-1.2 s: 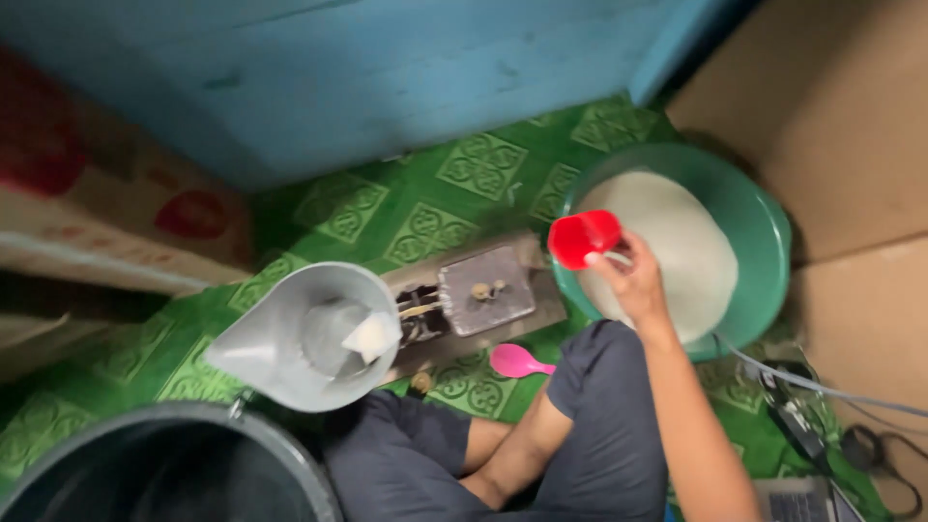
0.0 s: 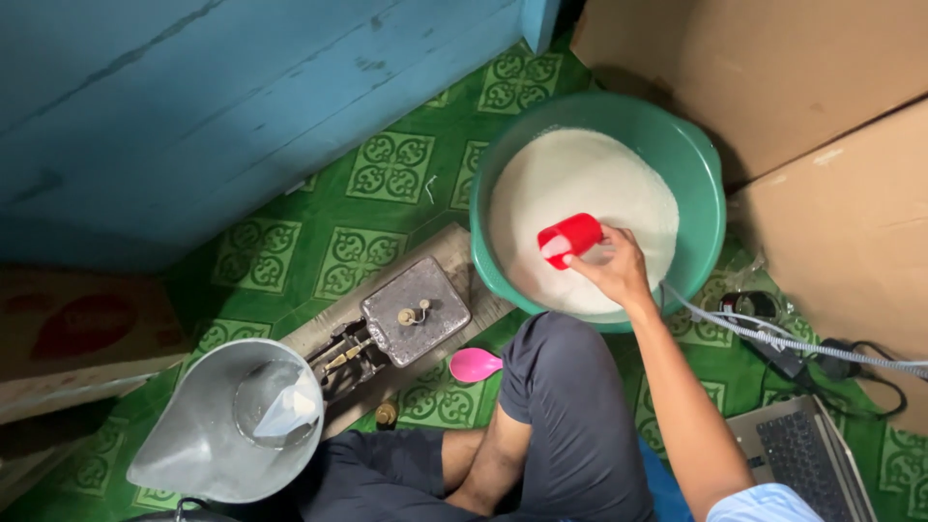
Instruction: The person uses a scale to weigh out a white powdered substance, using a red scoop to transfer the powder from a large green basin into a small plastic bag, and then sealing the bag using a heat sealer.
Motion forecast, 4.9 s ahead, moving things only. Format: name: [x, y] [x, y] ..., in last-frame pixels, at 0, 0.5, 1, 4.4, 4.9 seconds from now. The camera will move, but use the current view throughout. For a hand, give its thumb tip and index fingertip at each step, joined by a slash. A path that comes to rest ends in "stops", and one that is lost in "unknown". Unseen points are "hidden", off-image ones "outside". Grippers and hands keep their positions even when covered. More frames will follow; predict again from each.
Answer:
red plastic scoop: [570, 239] [498, 257] [267, 401] [545, 247] [470, 272]
right hand: [568, 263]/[596, 230] [498, 277]/[526, 240] [294, 431]/[279, 364] [543, 268]/[570, 236] [472, 293]/[502, 259]

